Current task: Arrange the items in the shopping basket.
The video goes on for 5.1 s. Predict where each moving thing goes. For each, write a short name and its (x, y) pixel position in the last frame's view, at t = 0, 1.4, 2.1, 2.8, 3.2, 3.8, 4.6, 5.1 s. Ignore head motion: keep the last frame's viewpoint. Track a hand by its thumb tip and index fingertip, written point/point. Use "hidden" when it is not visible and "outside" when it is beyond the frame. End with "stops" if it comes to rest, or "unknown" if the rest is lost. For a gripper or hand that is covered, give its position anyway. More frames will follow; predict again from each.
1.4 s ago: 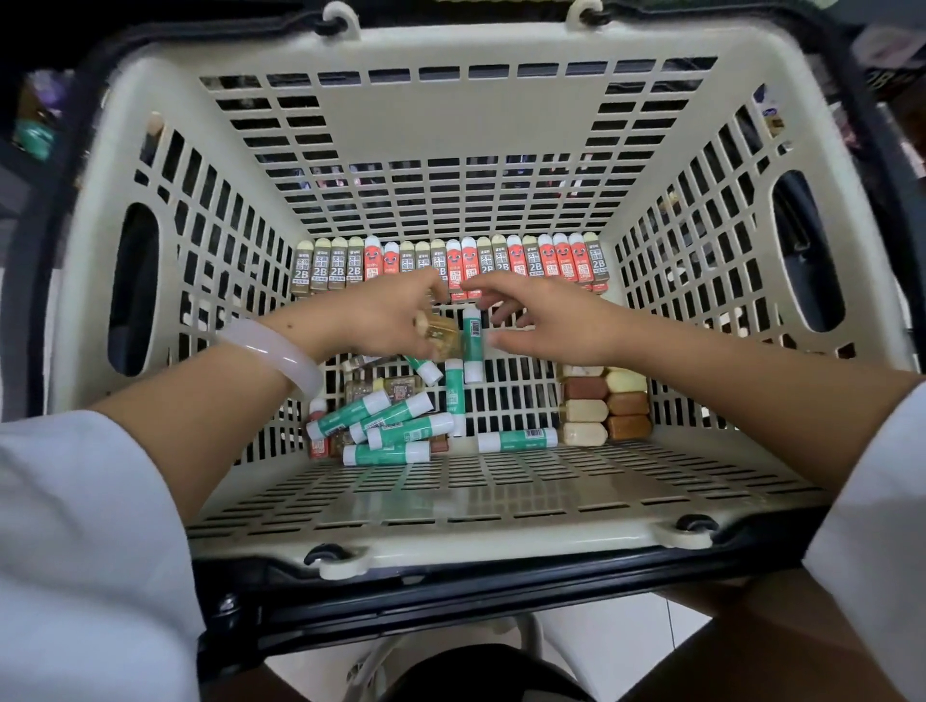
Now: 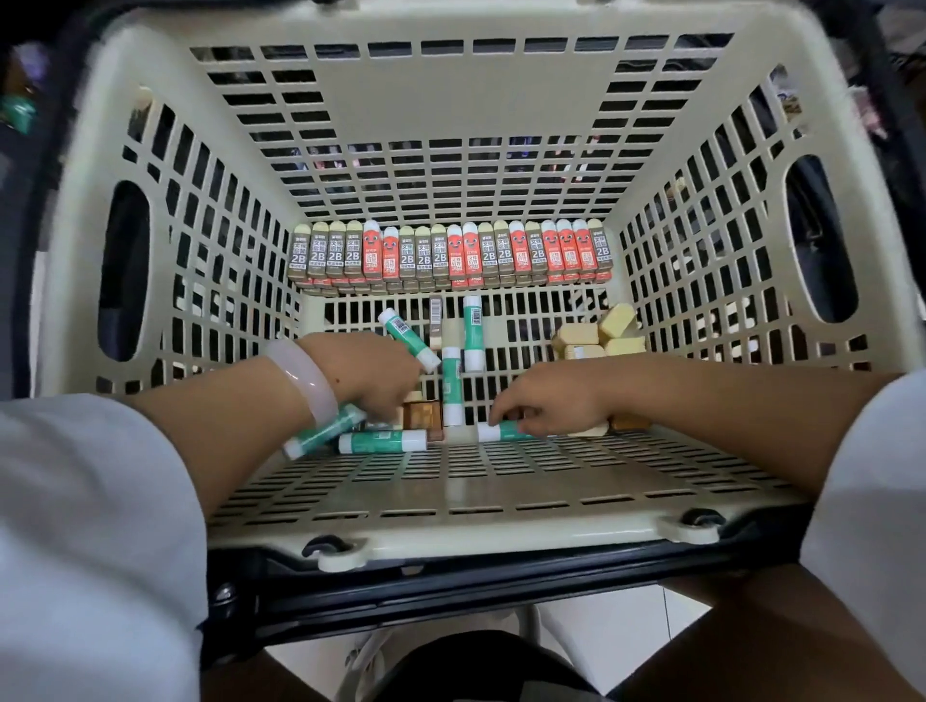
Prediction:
green and white glue stick: (506, 430) (400, 338) stops
reddish-brown block eraser: (422, 418) (544, 424) stops
yellow block eraser: hidden hidden (513, 354) (545, 406) stops
yellow block eraser: hidden hidden (383, 400) (476, 346) (536, 379) (537, 386) (547, 382) (547, 382)
yellow block eraser: hidden hidden hidden hidden hidden hidden (460, 337) (537, 359)
left hand: (397, 411)/(377, 404) (390, 410)/(416, 411) (418, 389)/(429, 374) (466, 361)/(465, 328) (363, 378)/(368, 372) (356, 371)/(351, 365) (485, 370)/(470, 306) (357, 393)/(360, 402)
right hand: (507, 422)/(482, 414) (540, 424)/(558, 410) (498, 362)/(477, 339) (471, 347)/(462, 325) (524, 381)/(512, 360) (512, 367)/(500, 356) (460, 344)/(456, 331) (524, 353)/(513, 340)

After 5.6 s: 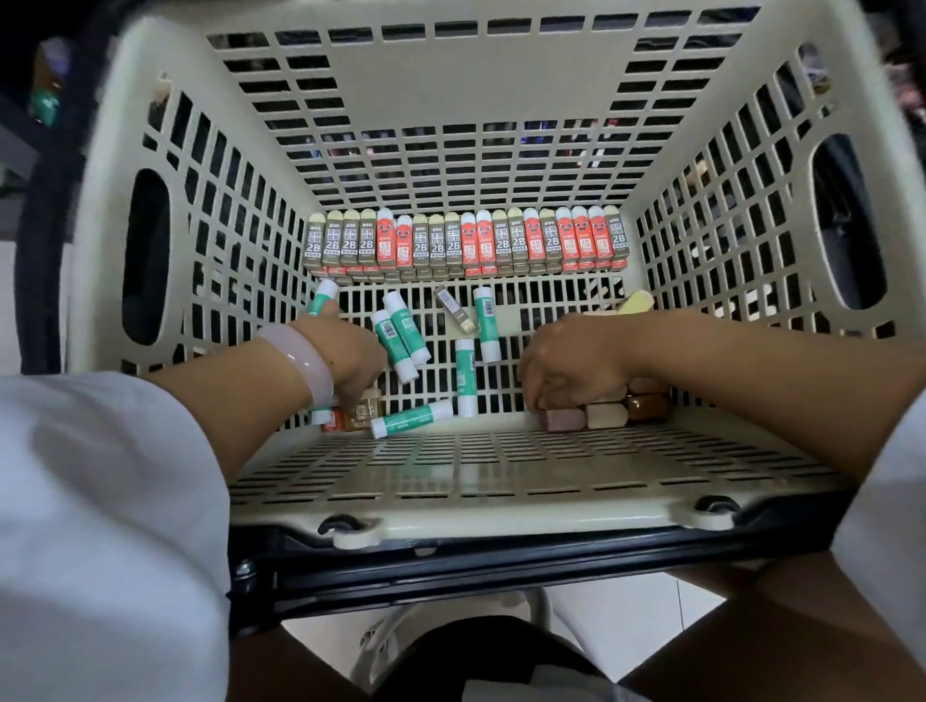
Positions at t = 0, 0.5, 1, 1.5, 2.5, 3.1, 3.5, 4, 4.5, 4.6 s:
block eraser with white label: (363, 410) (387, 400) (417, 336) (509, 296) (557, 326) hidden hidden hidden hidden hidden
slim brown 2B eraser: (454, 310) (454, 310) (454, 310) (454, 310) (454, 310) (445, 295) (444, 281) (403, 231) stops
slim brown 2B eraser: hidden hidden hidden hidden (353, 335) (368, 316) (377, 302) (390, 286) (392, 234) (415, 224)
left hand: (350, 399)/(347, 385) (381, 415)/(378, 399) (414, 343)/(406, 324) (477, 312)/(475, 281) (561, 398)/(581, 374) (360, 322)/(361, 321) (379, 310)/(377, 308) (388, 269)/(384, 267) (383, 226)/(360, 209) (369, 226)/(363, 218)
right hand: (536, 401)/(523, 411) (548, 316)/(545, 314) (577, 311)/(587, 311) (511, 305)/(489, 266) (550, 305)/(558, 312) (447, 297)/(432, 275) (453, 287)/(422, 255) (404, 222)/(408, 226) (404, 237)/(399, 227) (426, 227)/(425, 221)

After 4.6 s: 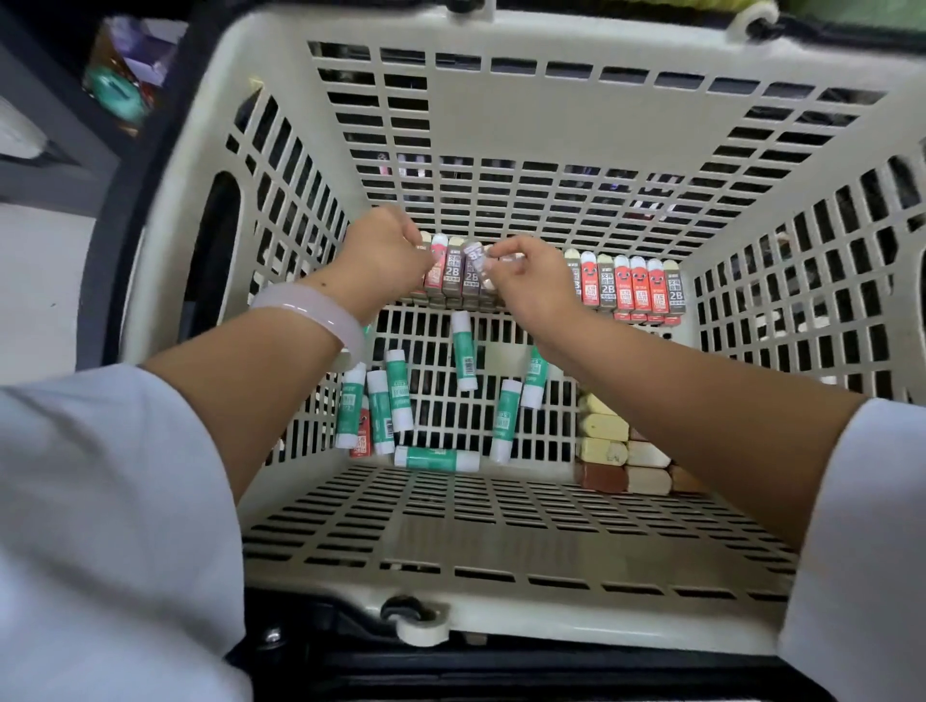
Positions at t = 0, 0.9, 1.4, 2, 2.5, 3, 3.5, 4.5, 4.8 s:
green and white glue stick: (505, 420) (505, 420) (505, 420) (505, 420) (505, 420) (505, 420) (505, 420) (505, 420) (477, 428)
green and white glue stick: (463, 350) (463, 350) (463, 350) (463, 350) (463, 350) (463, 350) (463, 350) (434, 358) (437, 427)
green and white glue stick: (399, 389) (399, 389) (399, 389) (399, 389) (399, 389) (399, 389) (405, 398) (416, 418) (416, 418)
slim red eraser: (363, 431) (363, 431) (363, 431) (358, 425) (482, 263) stops
left hand: (427, 255)/(424, 247) (382, 334)/(387, 342) (371, 317)/(382, 323) (371, 318)/(374, 327) (370, 308)/(379, 321) (369, 310)/(373, 323) (381, 341)/(375, 350) (424, 332)/(436, 319) (434, 373)/(449, 376)
right hand: (484, 262)/(483, 255) (364, 444)/(331, 449) (372, 431)/(366, 384) (360, 397)/(362, 385) (500, 229)/(497, 231) (510, 247)/(508, 233) (415, 418)/(416, 396) (477, 354)/(473, 341) (481, 400)/(474, 392)

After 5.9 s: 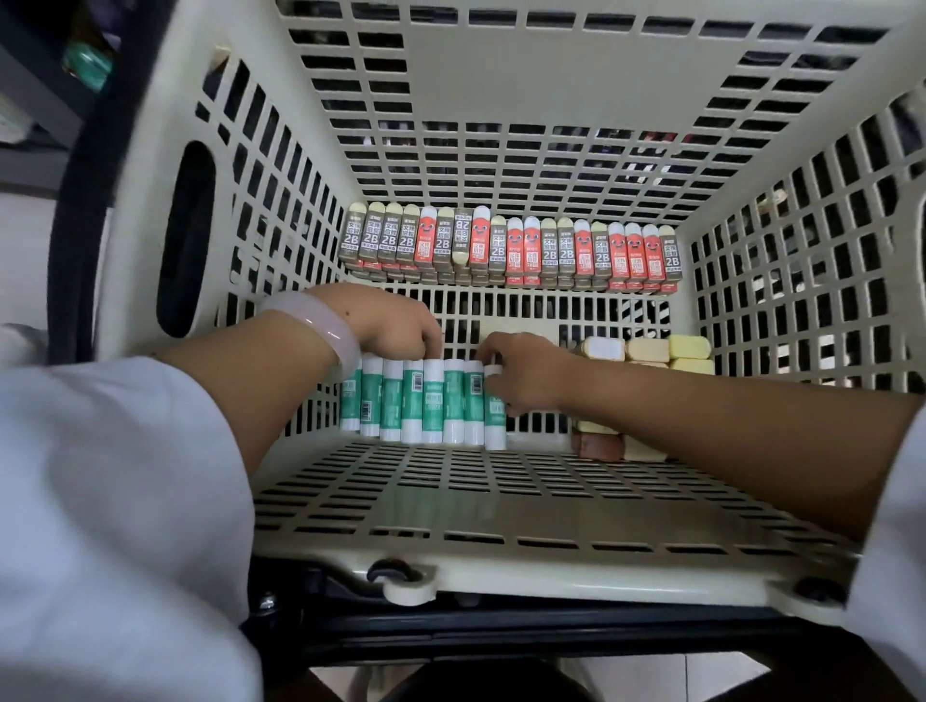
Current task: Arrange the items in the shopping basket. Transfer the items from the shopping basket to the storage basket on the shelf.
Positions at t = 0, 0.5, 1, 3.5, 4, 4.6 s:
beige shopping basket with black handles: (506, 295) (506, 295) (506, 295) (550, 269) (641, 254) (720, 265)
green and white glue stick: (495, 410) (509, 388) (509, 388) (509, 388) (509, 388) hidden
bunch of slim 2B erasers: (391, 237) (395, 236) (395, 234) (464, 171) (508, 124) outside
slim red eraser: hidden hidden hidden (491, 193) (532, 165) outside
left hand: (417, 342)/(435, 353) (401, 272)/(385, 242) (370, 235)/(383, 229) (434, 140)/(466, 176) (492, 32)/(524, 104) outside
right hand: (480, 374)/(474, 355) (507, 287)/(466, 231) (499, 303)/(461, 234) (756, 217)/(779, 124) (889, 237)/(900, 149) (443, 153)/outside

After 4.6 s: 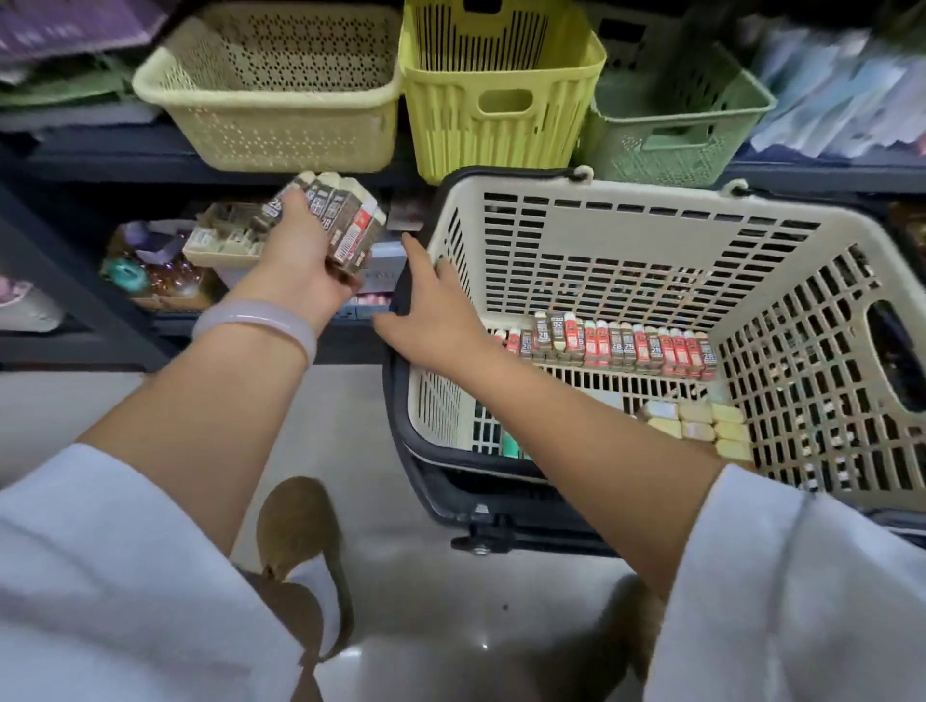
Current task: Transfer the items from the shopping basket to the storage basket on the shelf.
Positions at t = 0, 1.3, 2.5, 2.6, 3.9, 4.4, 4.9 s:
beige shopping basket with black handles: (615, 355) (742, 332) (742, 332) (742, 332) hidden hidden hidden
bunch of slim 2B erasers: (327, 220) (163, 7) (159, 0) (157, 7) (95, 15) (88, 9) (81, 3)
slim brown 2B eraser: hidden hidden (172, 6) outside (252, 132) (188, 80) (188, 80)
slim red eraser: (353, 234) hidden hidden hidden (141, 46) (126, 27) (229, 140)
left hand: (310, 187)/(354, 206) outside/(230, 1) outside outside/(168, 1) outside/(115, 14) outside/(118, 15) outside
right hand: (375, 312)/(402, 228) outside outside outside (249, 111)/(262, 130) outside (228, 124)/(228, 123)

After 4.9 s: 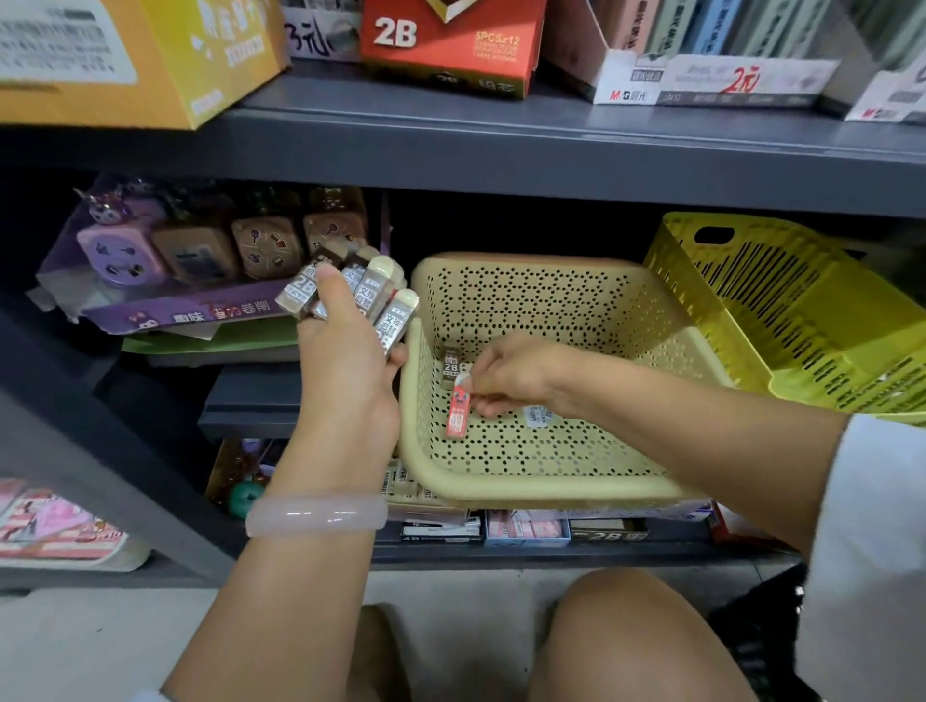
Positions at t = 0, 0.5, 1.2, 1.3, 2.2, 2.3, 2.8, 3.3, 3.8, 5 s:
bunch of slim 2B erasers: (350, 292) (352, 291) (346, 287) (350, 286) (349, 281) (349, 282) (354, 281) stops
slim brown 2B eraser: (395, 321) (398, 322) (468, 301) (482, 334) (468, 365) stops
slim brown 2B eraser: hidden hidden (379, 289) (383, 289) (393, 289) (393, 292) (487, 319) (485, 363) stops
slim red eraser: hidden hidden hidden hidden hidden hidden (396, 295) (398, 295) (398, 294) (471, 416)
left hand: (325, 261)/(365, 282) (331, 262)/(367, 282) (325, 265)/(356, 294) (326, 261)/(361, 290) (340, 259)/(354, 274) (338, 260)/(349, 276) (337, 258)/(353, 279) (342, 255)/(363, 279) stops
right hand: (462, 389)/(467, 392) (455, 394)/(458, 393) (479, 276)/(465, 276) (485, 303)/(482, 305) (404, 262)/(415, 271) (401, 272)/(413, 273) (497, 287)/(490, 295) (467, 368)/(470, 331) (460, 387)/(467, 344) (472, 392)/(483, 387)

